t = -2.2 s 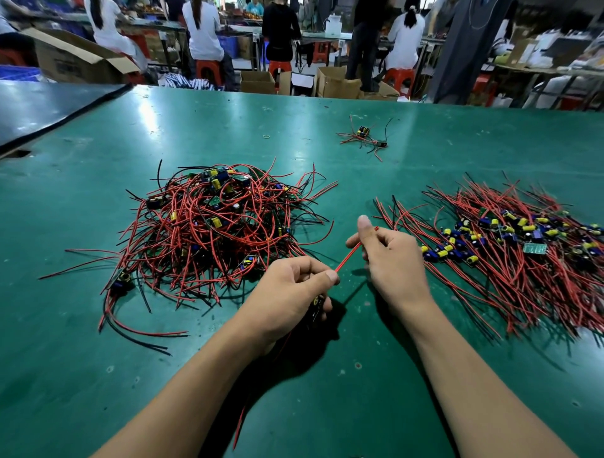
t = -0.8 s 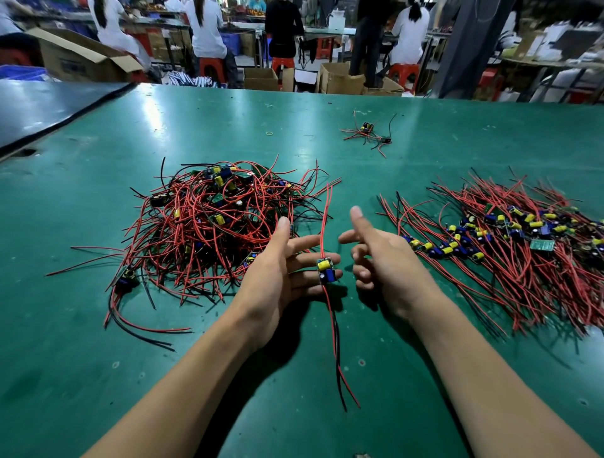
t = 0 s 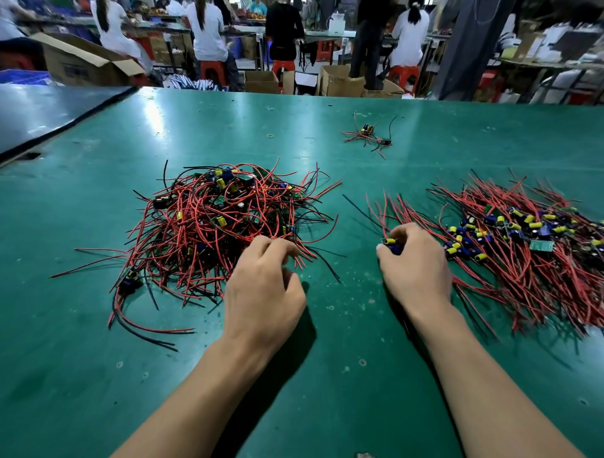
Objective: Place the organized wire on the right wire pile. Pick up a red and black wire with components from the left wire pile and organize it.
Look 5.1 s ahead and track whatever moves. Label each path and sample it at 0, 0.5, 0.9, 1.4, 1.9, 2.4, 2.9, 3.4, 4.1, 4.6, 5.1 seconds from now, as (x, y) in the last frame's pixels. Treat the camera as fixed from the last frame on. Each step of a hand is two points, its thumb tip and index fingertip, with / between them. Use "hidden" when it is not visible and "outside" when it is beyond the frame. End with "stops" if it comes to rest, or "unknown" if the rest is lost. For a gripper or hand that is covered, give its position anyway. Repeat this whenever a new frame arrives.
red and black wire with small circuit board: (394, 246) (401, 242) (408, 239) stops
red and black wire with small circuit board: hidden hidden (305, 267) (328, 235) (314, 272) (312, 269) (322, 263) (320, 280) (317, 285) (316, 296) (317, 292)
left hand: (289, 273)/(296, 253) (269, 273)/(277, 252) (292, 272)/(312, 260) (275, 252)/(281, 234) (317, 248)/(322, 248) (315, 250)/(315, 262) (326, 267)/(330, 262) (318, 273)/(327, 270) (323, 270)/(324, 267) (326, 277)/(323, 280) (325, 266)/(332, 279)
right hand: (381, 243)/(390, 233) (365, 242)/(380, 239) (316, 275)/(311, 254) (328, 243)/(324, 239) (309, 263)/(305, 261) (313, 256)/(310, 245) (325, 237)/(328, 241) (315, 258)/(306, 250) (312, 244)/(305, 254) (330, 239)/(324, 255) (319, 238)/(307, 262)

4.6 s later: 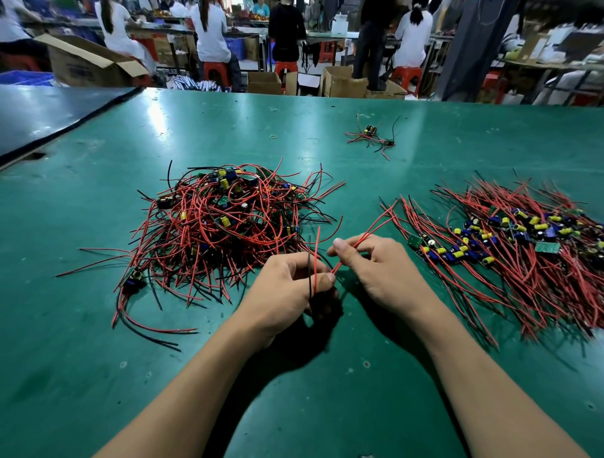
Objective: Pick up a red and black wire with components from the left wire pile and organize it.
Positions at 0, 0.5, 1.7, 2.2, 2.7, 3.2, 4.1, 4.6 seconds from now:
red and black wire with small circuit board: (321, 297) (322, 293) (316, 300) (320, 306) (320, 283) (305, 244) (335, 281) (323, 290)
left hand: (331, 279)/(328, 281) (330, 268)/(337, 281) (333, 273)/(340, 281) (342, 280)/(346, 288) (322, 258)/(324, 260) (293, 226)/(290, 230) (336, 275)/(325, 263) (336, 265)/(342, 272)
right hand: (335, 241)/(329, 257) (324, 239)/(312, 264) (329, 245)/(329, 261) (380, 215)/(368, 240) (352, 226)/(342, 241) (314, 237)/(321, 267) (334, 233)/(335, 254) (327, 230)/(330, 255)

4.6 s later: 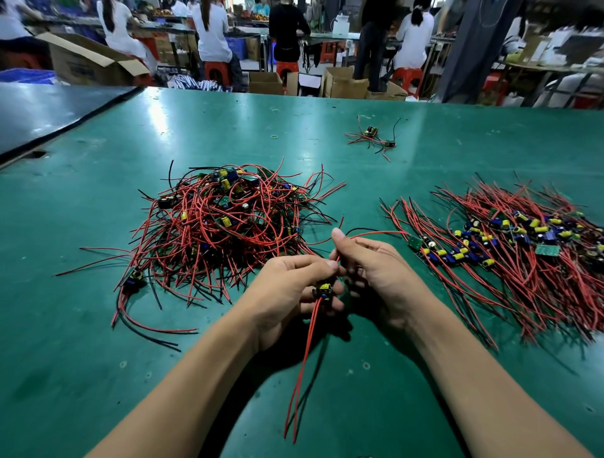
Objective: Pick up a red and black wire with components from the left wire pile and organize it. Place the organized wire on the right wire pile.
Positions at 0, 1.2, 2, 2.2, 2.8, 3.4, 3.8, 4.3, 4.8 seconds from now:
red and black wire with small circuit board: (324, 291) (328, 306) (319, 314) (324, 315) (316, 309) (312, 286) (301, 280) (340, 236) (363, 247)
left hand: (336, 265)/(342, 273) (344, 283)/(350, 291) (346, 280)/(344, 298) (355, 291)/(348, 305) (341, 273)/(341, 292) (312, 230)/(334, 253) (260, 209)/(311, 228) (259, 213)/(304, 226) (275, 221)/(287, 230)
right hand: (328, 231)/(331, 256) (345, 225)/(355, 256) (354, 223)/(349, 253) (369, 219)/(367, 253) (348, 226)/(338, 249) (368, 207)/(348, 237) (294, 270)/(318, 272) (344, 234)/(342, 227) (371, 235)/(363, 242)

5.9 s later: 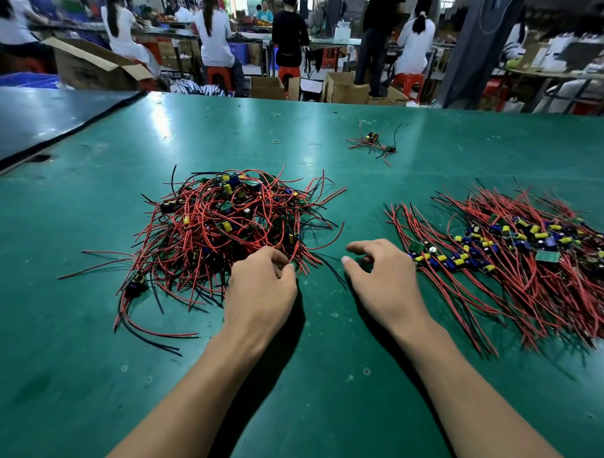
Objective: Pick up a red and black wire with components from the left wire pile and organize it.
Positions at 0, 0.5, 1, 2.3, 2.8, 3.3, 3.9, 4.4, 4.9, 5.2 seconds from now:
red and black wire with small circuit board: (368, 260) (412, 257) stops
red and black wire with small circuit board: hidden (314, 251) (363, 227) (323, 303) (324, 309) (316, 309) (323, 313) (316, 311) (323, 292) (318, 261)
left hand: (291, 258)/(288, 255) (336, 276)/(334, 283) (317, 255)/(329, 263) (338, 279)/(334, 288) (342, 273)/(349, 284) (344, 281)/(345, 298) (339, 279)/(340, 296) (343, 282)/(345, 301) (332, 263)/(342, 273) (314, 252)/(324, 242)
right hand: (345, 258)/(346, 247) (323, 262)/(321, 246) (367, 216)/(357, 231) (336, 236)/(328, 259) (352, 223)/(340, 251) (357, 225)/(349, 246) (364, 217)/(347, 241) (362, 225)/(353, 240) (407, 203)/(363, 235) (339, 250)/(340, 265)

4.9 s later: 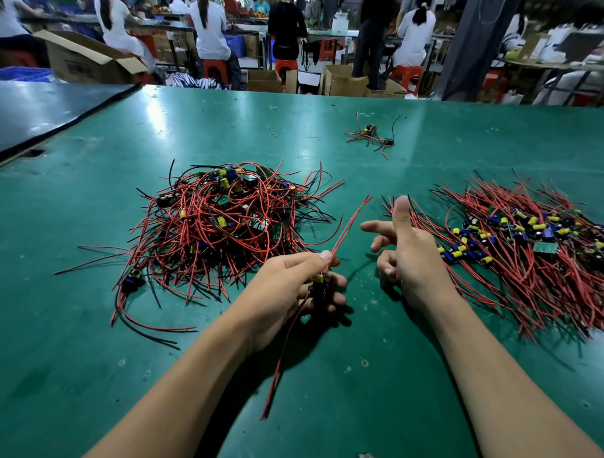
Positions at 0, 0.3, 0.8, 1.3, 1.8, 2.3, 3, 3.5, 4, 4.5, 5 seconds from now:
red and black wire with small circuit board: (321, 285) (315, 255) (310, 234) (321, 252) (334, 275) (327, 291) (323, 299) (316, 301) (318, 307) (323, 272) (344, 255)
left hand: (330, 256)/(340, 266) (312, 246)/(322, 235) (308, 232)/(310, 219) (319, 234)/(336, 265) (339, 279)/(338, 263) (336, 265)/(342, 275) (339, 275)/(340, 284) (335, 270)/(336, 288) (340, 276)/(340, 294) (279, 219)/(325, 244) (303, 234)/(315, 241)
right hand: (405, 196)/(361, 228) (337, 243)/(338, 258) (310, 240)/(317, 269) (334, 238)/(340, 276) (333, 234)/(337, 242) (328, 232)/(327, 251) (345, 228)/(336, 251) (329, 239)/(326, 259) (374, 212)/(357, 249) (347, 225)/(348, 250) (329, 249)/(345, 244)

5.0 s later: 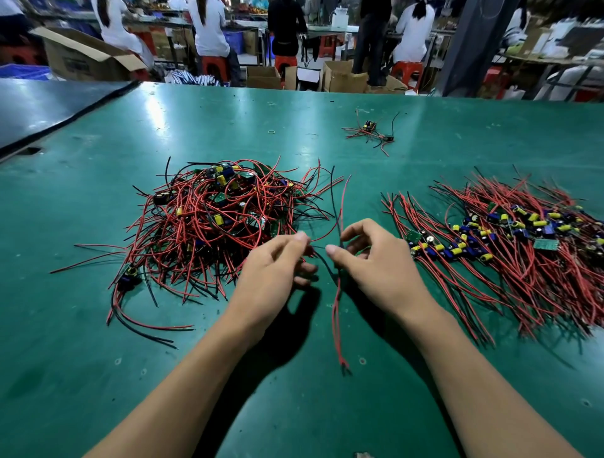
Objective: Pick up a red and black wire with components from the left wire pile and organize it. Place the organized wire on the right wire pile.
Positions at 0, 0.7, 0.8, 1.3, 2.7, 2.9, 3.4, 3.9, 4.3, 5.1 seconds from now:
red and black wire with small circuit board: (342, 253) (373, 250) (386, 247) (403, 255) (403, 255) (403, 255) (403, 255) (403, 255) hidden hidden
red and black wire with small circuit board: hidden (272, 235) (277, 239) (313, 266) (320, 203) (343, 230) (346, 301) (308, 244) (377, 228) (335, 241)
left hand: (300, 232)/(313, 239) (284, 246)/(281, 240) (285, 244)/(287, 248) (315, 255)/(322, 249) (296, 243)/(289, 224) (296, 237)/(305, 246) (346, 283)/(358, 275) (300, 234)/(293, 216) (297, 241)/(290, 223) (331, 249)/(334, 259)
right hand: (327, 246)/(343, 242) (350, 248)/(359, 239) (360, 243)/(369, 235) (318, 272)/(307, 239) (414, 185)/(407, 182) (407, 191)/(407, 192) (369, 213)/(362, 221) (307, 248)/(305, 244) (376, 220)/(376, 228) (339, 247)/(327, 233)

